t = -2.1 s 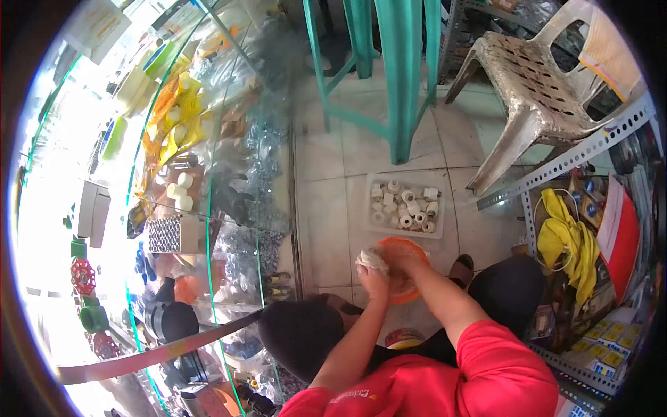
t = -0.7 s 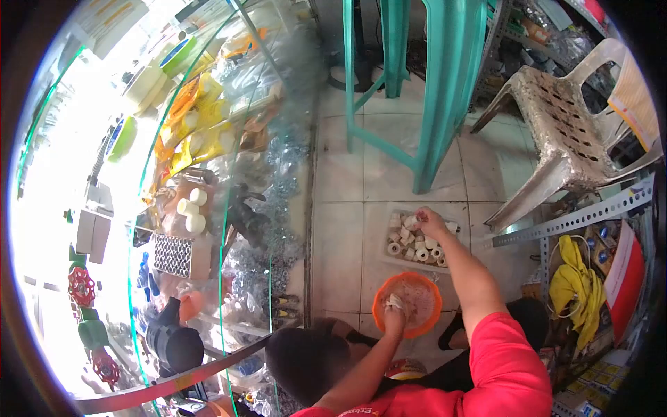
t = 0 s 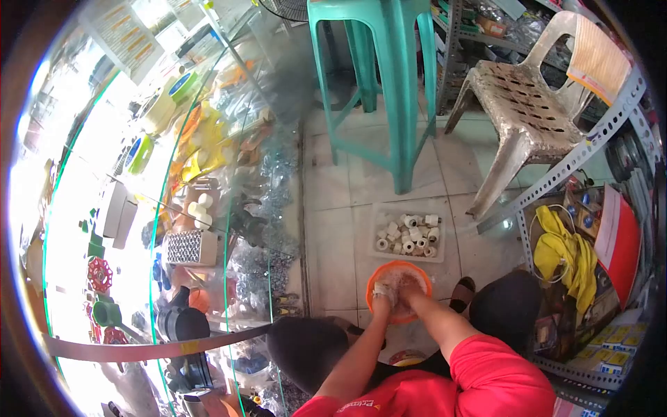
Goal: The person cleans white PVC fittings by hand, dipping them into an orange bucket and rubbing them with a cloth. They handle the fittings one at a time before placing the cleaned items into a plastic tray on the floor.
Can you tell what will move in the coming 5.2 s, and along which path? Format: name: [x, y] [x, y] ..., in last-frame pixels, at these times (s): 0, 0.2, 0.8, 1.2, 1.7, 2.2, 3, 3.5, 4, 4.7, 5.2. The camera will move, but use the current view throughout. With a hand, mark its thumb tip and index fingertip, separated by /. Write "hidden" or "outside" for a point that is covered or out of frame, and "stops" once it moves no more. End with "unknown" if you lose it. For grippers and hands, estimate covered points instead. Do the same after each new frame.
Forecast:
white PVC fitting: [399, 245] [398, 255] [394, 286] [401, 288] [401, 296] [401, 296] [391, 294] [393, 296] [394, 292] [395, 288] [404, 282]
left hand: [385, 290]/[389, 286] [383, 293]/[388, 291] [389, 283]/[399, 281] [391, 285]/[398, 284] [393, 292]/[391, 285] [393, 294]/[393, 290] [390, 289]/[398, 287] [391, 292]/[396, 288] [392, 291]/[394, 285] [384, 288]/[389, 284] [396, 291]/[404, 285]
right hand: [400, 284]/[401, 278] [400, 287]/[400, 280] [393, 290]/[392, 277] [401, 286]/[403, 279] [404, 285]/[401, 289] [403, 282]/[398, 288] [390, 298]/[394, 288] [389, 302]/[394, 290] [395, 294]/[399, 286] [396, 292]/[398, 285] [415, 271]/[407, 285]

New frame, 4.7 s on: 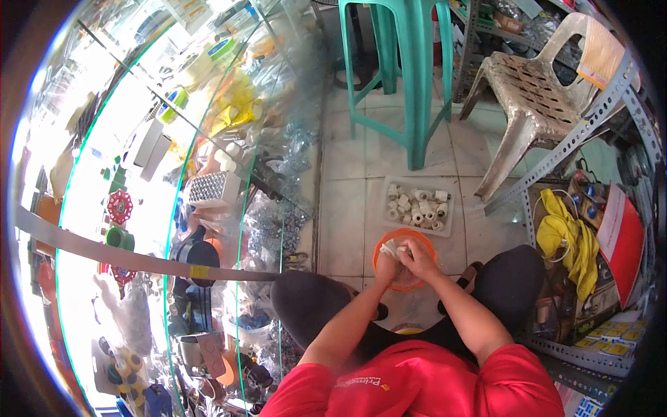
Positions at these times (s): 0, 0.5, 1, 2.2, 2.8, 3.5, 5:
left hand: [392, 250]/[397, 247] [403, 249]/[411, 245] [400, 248]/[404, 244] [397, 251]/[402, 250] [408, 253]/[409, 251] [403, 252]/[408, 251] [401, 244]/[412, 245]
right hand: [402, 251]/[405, 245] [422, 232]/[414, 246] [411, 242]/[409, 246] [406, 243]/[406, 238] [413, 237]/[408, 240] stops

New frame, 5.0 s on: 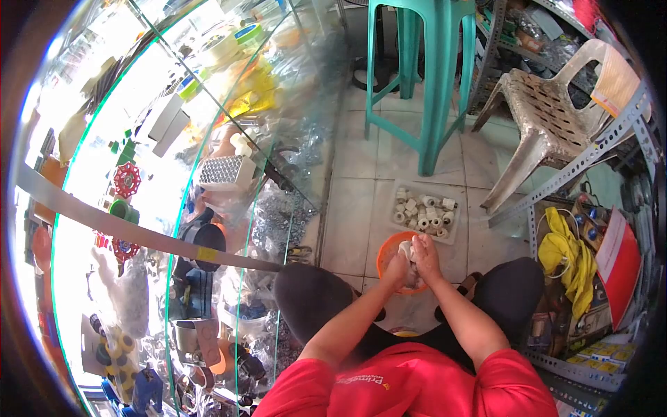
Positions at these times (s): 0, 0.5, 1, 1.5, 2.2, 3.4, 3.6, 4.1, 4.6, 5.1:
white PVC fitting: [414, 248] [415, 244] [414, 246] [414, 247] [423, 242] [415, 243] [414, 247] [416, 245] [426, 237] [422, 241]
left hand: [409, 246]/[419, 249] [402, 245]/[413, 245] [407, 244]/[421, 248] [409, 245]/[418, 247] [419, 263]/[416, 261] [405, 243]/[413, 244] [405, 244]/[417, 244] [407, 244]/[418, 244] [416, 244]/[424, 241] [417, 257]/[418, 245]
right hand: [419, 238]/[416, 244] [423, 232]/[415, 237] [424, 238]/[416, 241] [424, 238]/[417, 241] [434, 237]/[420, 240] [418, 236]/[421, 241] [418, 236]/[419, 241] [418, 233]/[421, 236] [433, 223]/[428, 230] [429, 229]/[433, 238]

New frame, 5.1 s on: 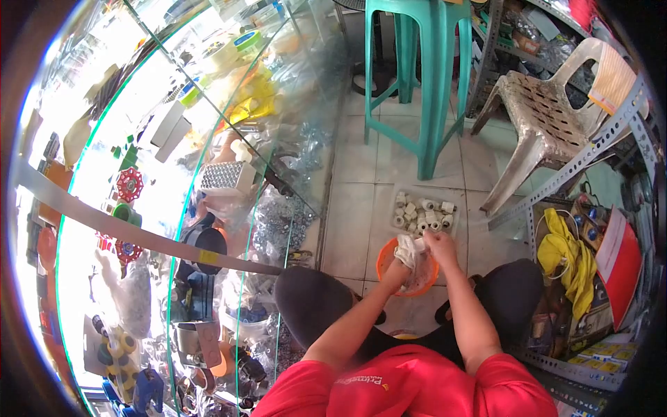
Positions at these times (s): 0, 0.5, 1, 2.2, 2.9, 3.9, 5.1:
left hand: [416, 260]/[417, 249] [416, 255]/[417, 244] [411, 252]/[411, 243] [408, 251]/[413, 247] [409, 245]/[418, 244] [405, 247]/[405, 240] [399, 243]/[406, 244]
right hand: [427, 232]/[432, 242] [419, 242]/[426, 247] [417, 242]/[424, 246] [414, 243]/[421, 247] [436, 230]/[431, 240] [413, 250]/[413, 241] [420, 241]/[414, 249]

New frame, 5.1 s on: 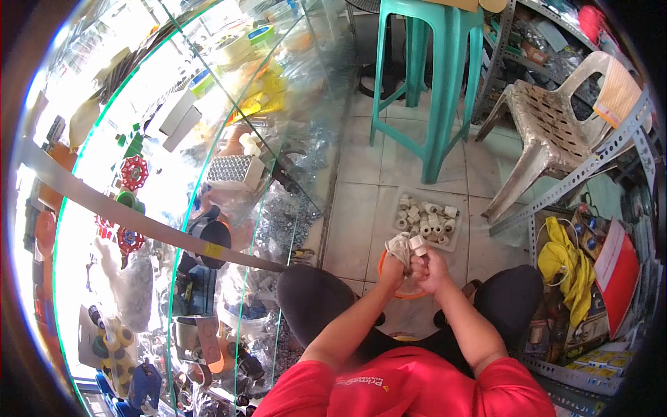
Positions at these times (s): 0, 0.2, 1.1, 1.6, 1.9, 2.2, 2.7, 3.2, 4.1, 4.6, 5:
off-white cleaning cloth: [398, 248] [400, 248] [406, 255] [411, 251] [407, 250] [410, 253] [408, 254] [404, 254] [400, 263] [402, 271] [402, 268]
white PVC fitting: [418, 245] [421, 244] [447, 233] [434, 242] [425, 245] [429, 250] [426, 252] [416, 254] [418, 244] [431, 206] [429, 201]
left hand: [403, 245]/[410, 245] [404, 243]/[411, 241] [405, 242]/[413, 240] [417, 250]/[417, 245] [416, 252]/[414, 246] [418, 254]/[417, 249] [408, 253]/[412, 249] [413, 255]/[414, 248] [403, 255]/[405, 256] [411, 275]/[405, 264] [407, 262]/[407, 264]
right hand: [425, 244]/[419, 251] [429, 241]/[425, 250] [460, 228]/[445, 225] [444, 230]/[436, 228] [428, 239]/[423, 242] [429, 243]/[425, 251] [432, 239]/[424, 250] [420, 248]/[421, 250] [421, 240]/[427, 240] [428, 213]/[437, 206] [428, 203]/[436, 197]

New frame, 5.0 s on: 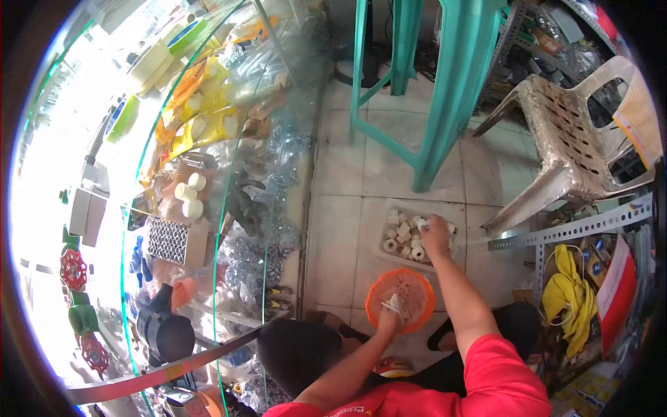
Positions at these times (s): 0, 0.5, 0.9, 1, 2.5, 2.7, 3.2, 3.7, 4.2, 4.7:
off-white cleaning cloth: [393, 304] [384, 298] [378, 289] [378, 289] [389, 298] [391, 299] [392, 302] [379, 296] [383, 298] [392, 299]
white PVC fitting: hidden [394, 216] [405, 290] hidden hidden hidden hidden hidden hidden hidden
white PVC fitting: hidden hidden hidden hidden hidden hidden [391, 232] [403, 293] hidden hidden
left hand: [398, 300]/[398, 297] [389, 293]/[391, 290] [379, 281]/[382, 278] [378, 282]/[382, 279] [394, 295]/[391, 288] [395, 295]/[392, 288] [394, 296]/[395, 293] [378, 289]/[383, 287] [383, 290]/[388, 292] [394, 293]/[397, 291]
right hand: [423, 227]/[432, 218] [391, 224]/[401, 218] [407, 286]/[405, 286] [404, 290]/[402, 291] [411, 229]/[405, 223] [411, 229]/[403, 220] [394, 237]/[394, 225] [408, 305]/[403, 291] [407, 295]/[401, 289] [405, 237]/[404, 235]

